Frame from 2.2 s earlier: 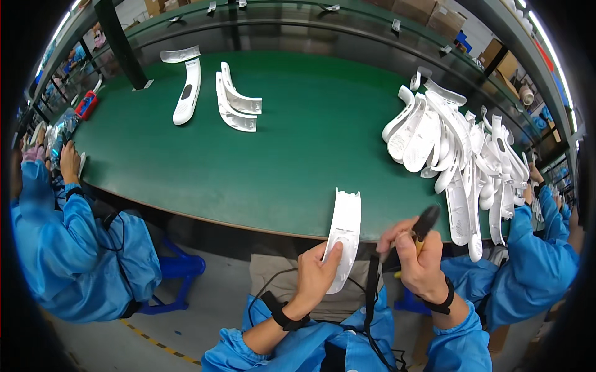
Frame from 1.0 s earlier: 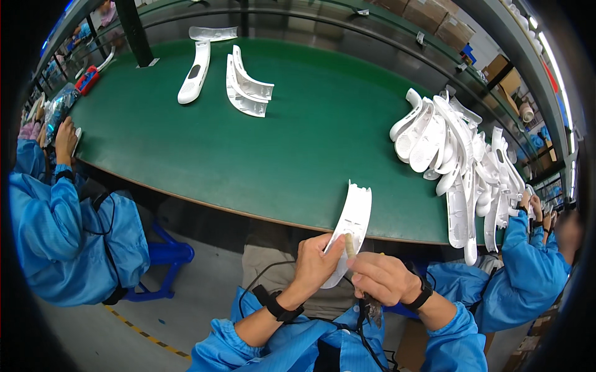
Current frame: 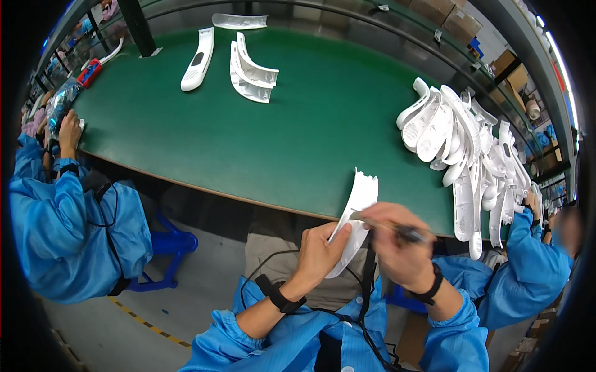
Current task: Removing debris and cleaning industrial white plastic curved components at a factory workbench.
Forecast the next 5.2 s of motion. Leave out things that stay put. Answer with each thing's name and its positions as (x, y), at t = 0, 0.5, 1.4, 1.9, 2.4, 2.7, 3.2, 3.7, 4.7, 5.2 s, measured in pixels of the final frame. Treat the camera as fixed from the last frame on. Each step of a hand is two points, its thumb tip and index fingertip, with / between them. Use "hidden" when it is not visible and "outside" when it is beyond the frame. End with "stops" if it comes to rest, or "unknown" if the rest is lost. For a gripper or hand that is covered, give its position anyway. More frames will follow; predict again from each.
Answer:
white curved plastic shell: (356, 221) (355, 220) (359, 219) (361, 218) (360, 218) (364, 213) (368, 211) (368, 210) (355, 220) (364, 222)
yellow-handled cutting pliers: (399, 231) (389, 227) (406, 260) (399, 257) (406, 273) (431, 265) (389, 289) (400, 288) (394, 276) (410, 271)
left hand: (348, 225)/(347, 234) (347, 226)/(347, 229) (349, 228)/(349, 229) (350, 228)/(349, 230) (350, 228)/(350, 228) (349, 229)/(341, 234) (350, 230)/(341, 230) (347, 229)/(341, 230) (357, 233)/(355, 236) (364, 224)/(361, 233)
right hand: (377, 227)/(378, 218) (365, 227)/(366, 221) (379, 251)/(383, 241) (373, 253)/(379, 246) (371, 249)/(374, 241) (409, 253)/(410, 246) (374, 268)/(380, 263) (379, 279)/(387, 274) (378, 259)/(382, 254) (390, 257)/(395, 251)

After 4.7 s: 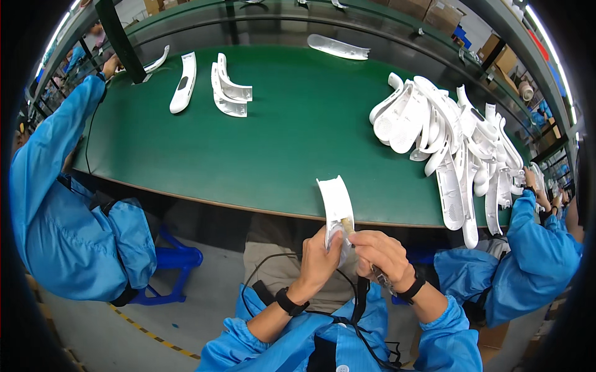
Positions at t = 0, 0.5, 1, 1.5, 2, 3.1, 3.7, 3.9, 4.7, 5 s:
white curved plastic shell: (338, 219) (347, 220) (348, 218) (347, 216) (347, 215) (345, 214) (308, 230) (306, 226) (347, 238) (365, 252)
yellow-handled cutting pliers: (374, 270) (390, 264) (379, 287) (379, 288) (370, 274) (384, 239) (375, 320) (342, 328) (426, 255) (405, 215)
left hand: (339, 231)/(340, 234) (346, 222)/(346, 232) (345, 220)/(346, 229) (346, 220)/(346, 232) (347, 220)/(346, 232) (345, 222)/(346, 229) (320, 226)/(313, 251) (318, 221)/(313, 246) (275, 234)/(269, 221) (352, 266)/(345, 254)
right hand: (357, 253)/(360, 248) (369, 251)/(372, 244) (358, 257)/(361, 250) (360, 258)/(362, 252) (360, 253)/(361, 247) (362, 227)/(360, 221) (336, 326)/(352, 294) (315, 320)/(330, 290) (404, 243)/(398, 233) (392, 223)/(395, 221)

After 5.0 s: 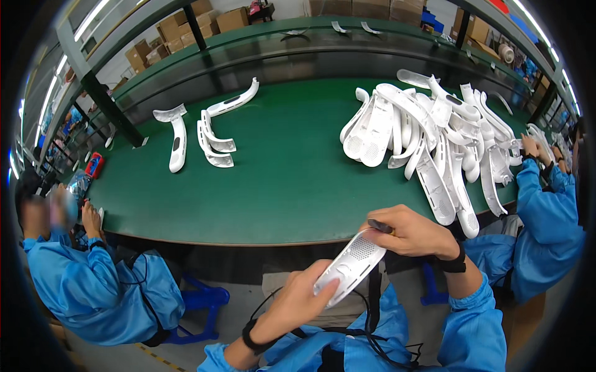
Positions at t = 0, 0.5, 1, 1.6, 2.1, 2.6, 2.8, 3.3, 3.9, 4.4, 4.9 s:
white curved plastic shell: (349, 268) (325, 248) (325, 251) (325, 251) (326, 251) (328, 249) (328, 248) (321, 245) stops
yellow-handled cutting pliers: (380, 226) (401, 212) (362, 242) (356, 259) (359, 248) (344, 229) (336, 229) (381, 244) (371, 279) (371, 253) (361, 247)
left hand: (340, 283)/(335, 272) (327, 247)/(334, 252) (328, 246)/(336, 251) (329, 245)/(338, 251) (329, 245)/(336, 254) (329, 249)/(335, 255) (328, 250)/(334, 256) (317, 244)/(313, 250) stops
right hand: (366, 238)/(372, 234) (397, 213)/(373, 192) (344, 243)/(342, 226) (340, 260)/(332, 245) (332, 248)/(327, 235) (326, 236)/(325, 229) (324, 233)/(325, 224) (357, 244)/(354, 232) (347, 268)/(344, 256) (350, 247)/(348, 236) (339, 246)/(336, 238)

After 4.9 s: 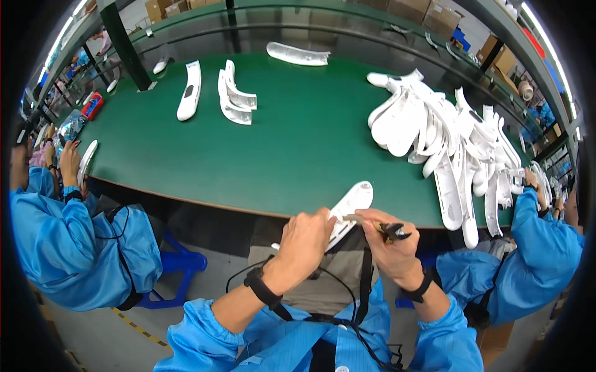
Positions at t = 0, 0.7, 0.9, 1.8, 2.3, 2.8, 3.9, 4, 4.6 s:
white curved plastic shell: (342, 217) (339, 215) (339, 213) (317, 213) (323, 216) (297, 68) (331, 45) stops
white curved plastic shell: (298, 55) (298, 55) (298, 55) (298, 55) (298, 55) (298, 55) (374, 45) (372, 44) (366, 51)
yellow-handled cutting pliers: (384, 229) (386, 231) (380, 228) (452, 226) (438, 220) (418, 216) (413, 218) (413, 217) (422, 222)
left hand: (331, 216)/(321, 222) (329, 217)/(319, 222) (329, 218)/(323, 222) (319, 219)/(324, 229) (321, 216)/(323, 223) (298, 64)/(302, 64) (367, 52)/(365, 55) (365, 52)/(363, 56) (298, 51)/(283, 45)
right hand: (360, 224)/(360, 215) (361, 224)/(362, 215) (371, 230)/(373, 221) (437, 216)/(427, 206) (431, 209)/(425, 205) (411, 205)/(404, 207) (400, 211)/(402, 204) (400, 211)/(402, 204) (407, 215)/(409, 208)

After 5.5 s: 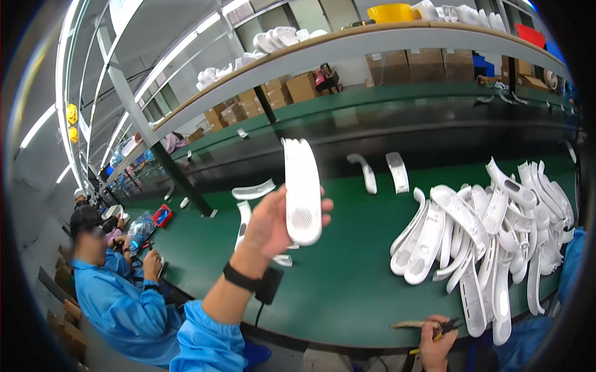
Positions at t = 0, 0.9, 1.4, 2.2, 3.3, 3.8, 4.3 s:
white curved plastic shell: (302, 192) (342, 342) (334, 344) (338, 341) (339, 340) (323, 343) (319, 342)
yellow-handled cutting pliers: (436, 328) (369, 363) (364, 365) (372, 333) (355, 370) (349, 369) outside
left hand: (288, 188)/(316, 184) (348, 341)/(359, 349) (349, 337)/(362, 347) (350, 339)/(360, 347) (348, 342)/(355, 347) (342, 341)/(355, 348) (341, 339)/(355, 346)
right hand: (427, 324)/(431, 319) (354, 358)/(358, 349) (349, 360)/(356, 352) (351, 335)/(356, 329) (335, 358)/(335, 350) (338, 363)/(339, 353) (332, 371)/(328, 361)

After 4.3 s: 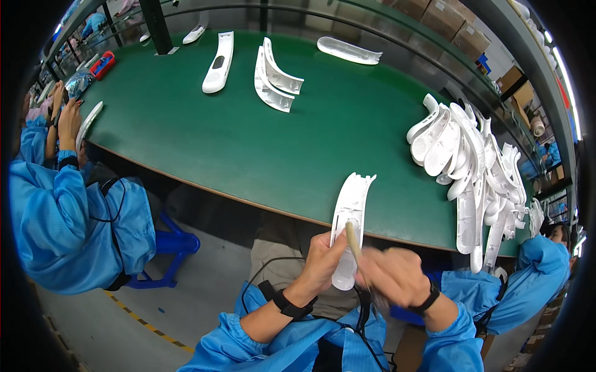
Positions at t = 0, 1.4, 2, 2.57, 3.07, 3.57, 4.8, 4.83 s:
white curved plastic shell: (348, 228) (363, 228) (357, 244) (361, 252) (364, 255) (363, 257) (357, 250) (355, 251)
yellow-handled cutting pliers: (368, 279) (457, 242) (414, 227) (402, 253) (401, 252) (397, 252) (410, 250) (416, 248)
left hand: (346, 229)/(357, 241) (352, 244)/(352, 240) (357, 238)/(363, 236) (357, 250)/(358, 249) (357, 254)/(356, 256) (355, 258)/(354, 258) (355, 245)/(354, 246) (354, 245)/(354, 247)
right hand: (356, 272)/(363, 256) (451, 229)/(444, 222) (403, 230)/(412, 207) (408, 261)/(422, 234) (418, 250)/(425, 234) (405, 258)/(423, 247) (410, 258)/(423, 263) (413, 257)/(423, 261)

